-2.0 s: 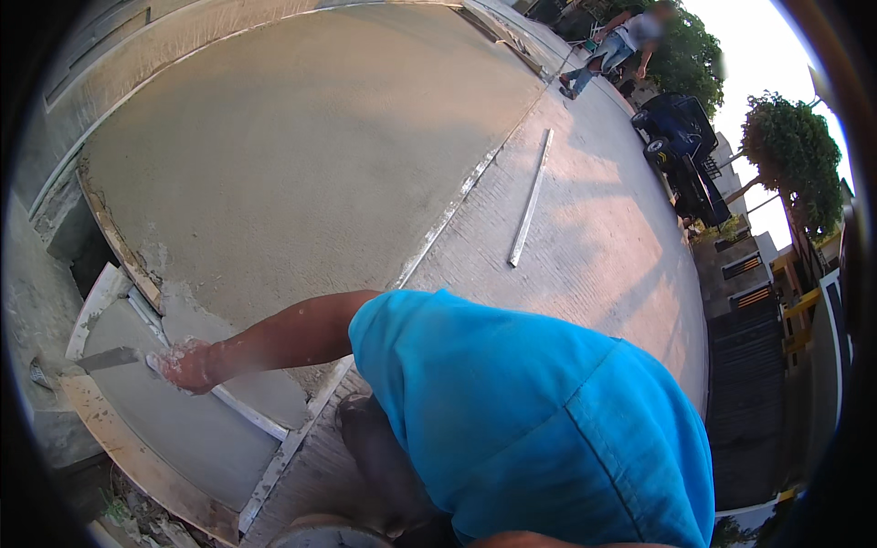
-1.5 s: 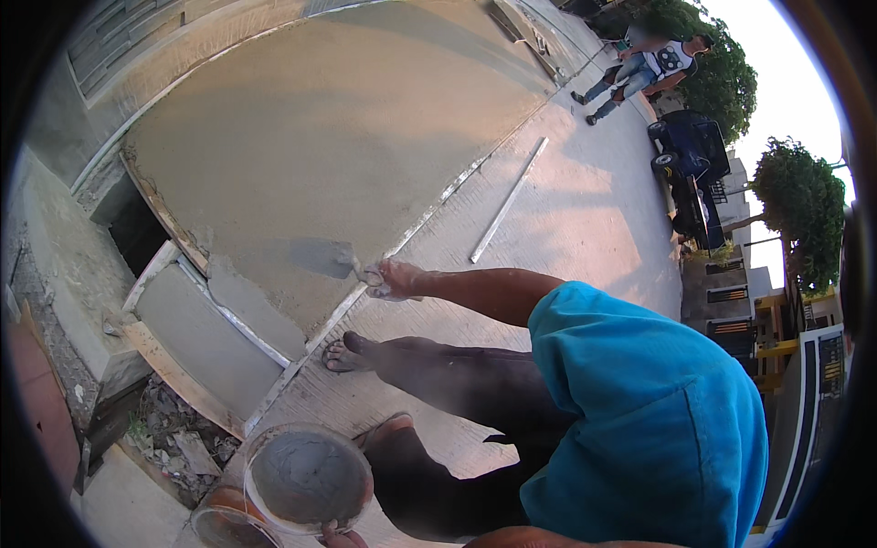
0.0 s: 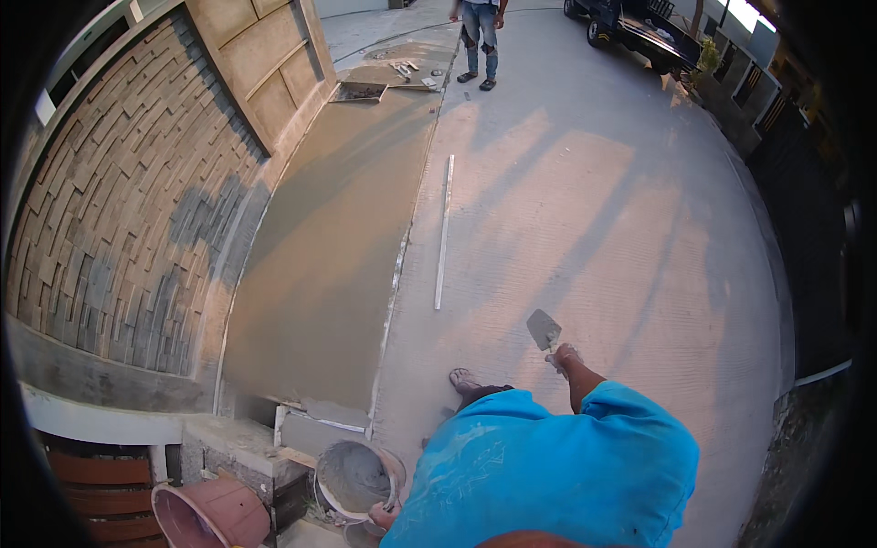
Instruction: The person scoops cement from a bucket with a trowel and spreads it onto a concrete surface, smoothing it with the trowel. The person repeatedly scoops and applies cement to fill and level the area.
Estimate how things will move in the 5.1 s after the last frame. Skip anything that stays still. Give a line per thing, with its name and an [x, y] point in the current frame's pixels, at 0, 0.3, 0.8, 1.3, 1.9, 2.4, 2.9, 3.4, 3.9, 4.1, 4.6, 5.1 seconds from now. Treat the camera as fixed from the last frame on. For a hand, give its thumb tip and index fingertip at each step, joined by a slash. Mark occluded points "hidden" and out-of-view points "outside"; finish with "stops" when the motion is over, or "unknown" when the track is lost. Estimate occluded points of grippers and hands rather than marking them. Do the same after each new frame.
metal cement trowel: [545, 333] [542, 323] [523, 312] [521, 311] [528, 320] [528, 319] [526, 318] [532, 319] [537, 313] [541, 306] [551, 301] [555, 325]
cement-coated bucket of wet mortar: [359, 478] [374, 495] [388, 513] [381, 495] [381, 495] [382, 496] [376, 494] [368, 485] [369, 478] [378, 484] [375, 478] [365, 470]
left hand: [394, 499]/[379, 501] [412, 508]/[402, 514] [412, 492]/[403, 500] [397, 454]/[388, 461] [394, 452]/[387, 459] [391, 451]/[385, 459] [389, 449]/[384, 458] [389, 436]/[384, 445] [394, 440]/[393, 450] [400, 465]/[400, 475] [400, 480]/[401, 491] [399, 475]/[399, 485]
right hand: [547, 360]/[555, 359] [546, 350]/[555, 348] [532, 338]/[541, 337] [528, 336]/[537, 333] [535, 345]/[544, 343] [536, 344]/[544, 343] [534, 343]/[541, 342] [536, 341]/[545, 343] [541, 336]/[550, 337] [546, 330]/[555, 332] [553, 329]/[564, 330] [556, 351]/[564, 350]

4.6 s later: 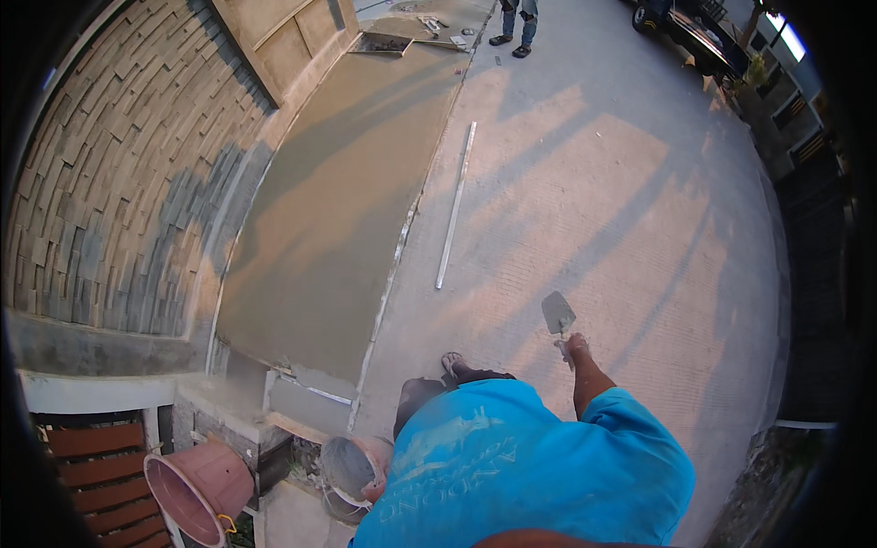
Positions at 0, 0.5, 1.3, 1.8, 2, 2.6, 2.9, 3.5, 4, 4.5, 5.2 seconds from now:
metal cement trowel: [559, 316] [558, 343] [592, 353] [632, 271] [641, 256] [650, 231] [655, 188] [652, 112] [641, 96] [652, 110] [651, 86]
cement-coated bucket of wet mortar: [355, 467] [346, 457] [356, 420] [399, 328] [413, 288] [477, 139] [492, 123] [509, 106] [528, 65] [541, 36] [539, 41]
left hand: [378, 472]/[378, 482] [379, 466]/[377, 476] [389, 435]/[375, 440] [423, 360]/[402, 358] [442, 320]/[421, 322] [482, 156]/[475, 161] [502, 136]/[497, 142] [533, 122]/[521, 117] [558, 46]/[553, 41] [548, 36]/[546, 42] [553, 51]/[545, 46]
right hand: [555, 346]/[566, 348] [554, 371]/[562, 370] [586, 375]/[590, 378] [628, 294]/[637, 291] [637, 280]/[647, 275] [644, 239]/[650, 246] [652, 197]/[658, 203] [652, 123]/[659, 123] [638, 101]/[641, 106] [646, 109]/[650, 117] [649, 89]/[656, 94]

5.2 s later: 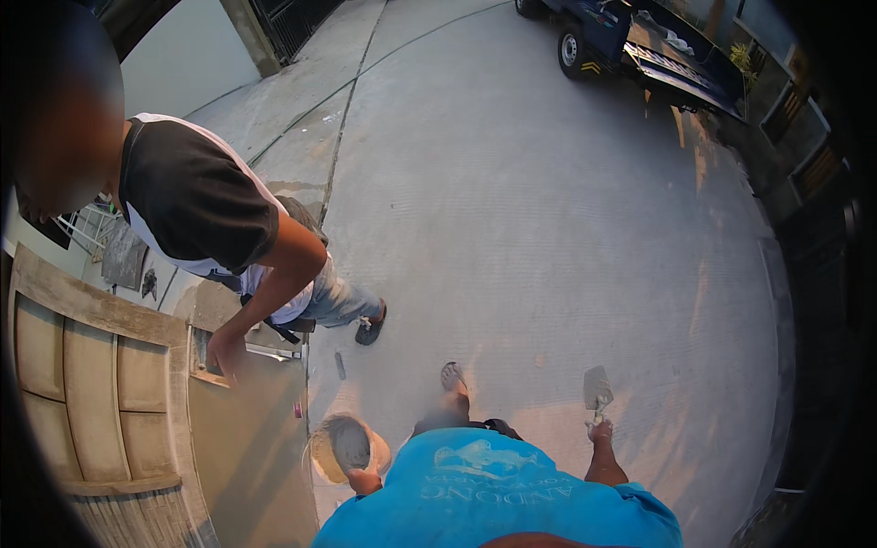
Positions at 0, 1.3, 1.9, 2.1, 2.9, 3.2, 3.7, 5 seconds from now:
metal cement trowel: [598, 392] [531, 165] [461, 123] [427, 114] [326, 113] [295, 121] [264, 139] [183, 200]
cement-coated bucket of wet mortar: [348, 449] [409, 374] [348, 291] [349, 281] [351, 265] [318, 277] [266, 260] [234, 251]
left hand: [376, 467]/[358, 472] [435, 368]/[431, 378] [383, 277]/[375, 289] [381, 264]/[376, 276] [361, 253]/[366, 258] [331, 264]/[337, 268] [274, 245]/[281, 253] [233, 235]/[243, 244]
right hand: [586, 426]/[602, 419] [548, 180]/[554, 177] [475, 125]/[480, 130] [440, 117]/[445, 119] [342, 107]/[345, 103] [308, 114]/[312, 110] [273, 131]/[276, 129] [190, 186]/[189, 183]

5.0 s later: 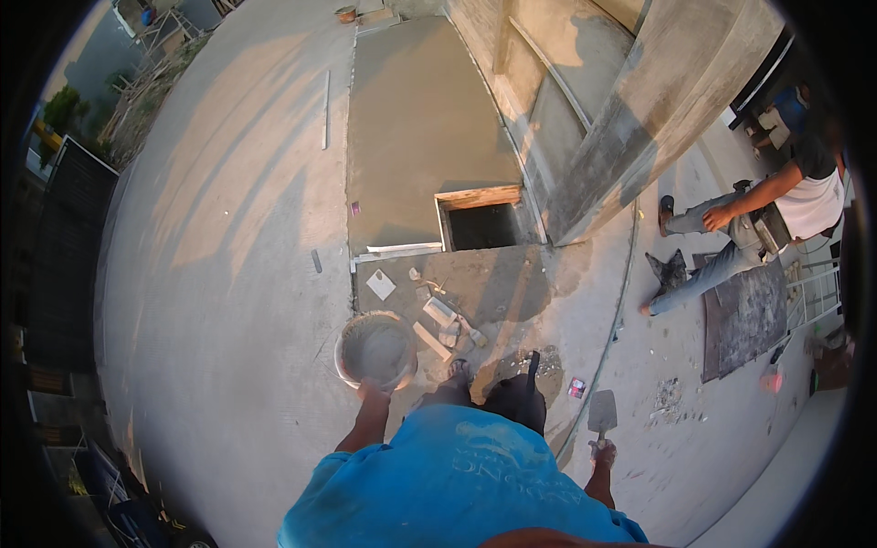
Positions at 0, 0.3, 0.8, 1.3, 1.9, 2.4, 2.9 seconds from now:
metal cement trowel: [602, 415] [617, 363] [598, 239] [571, 194] [565, 186] [545, 177] [486, 242]
cement-coated bucket of wet mortar: [375, 352] [392, 336] [412, 337] [450, 316] [450, 326] [456, 305] [455, 300]
left hand: [374, 372]/[370, 365] [389, 367]/[382, 361] [415, 377]/[419, 377] [460, 353]/[444, 353] [466, 352]/[448, 358] [470, 323]/[446, 330] [464, 311]/[451, 310]
right hand: [589, 443]/[598, 446] [612, 395]/[622, 393] [620, 262]/[624, 257] [592, 217]/[598, 212] [583, 207]/[590, 201] [563, 194]/[570, 188] [478, 243]/[484, 250]

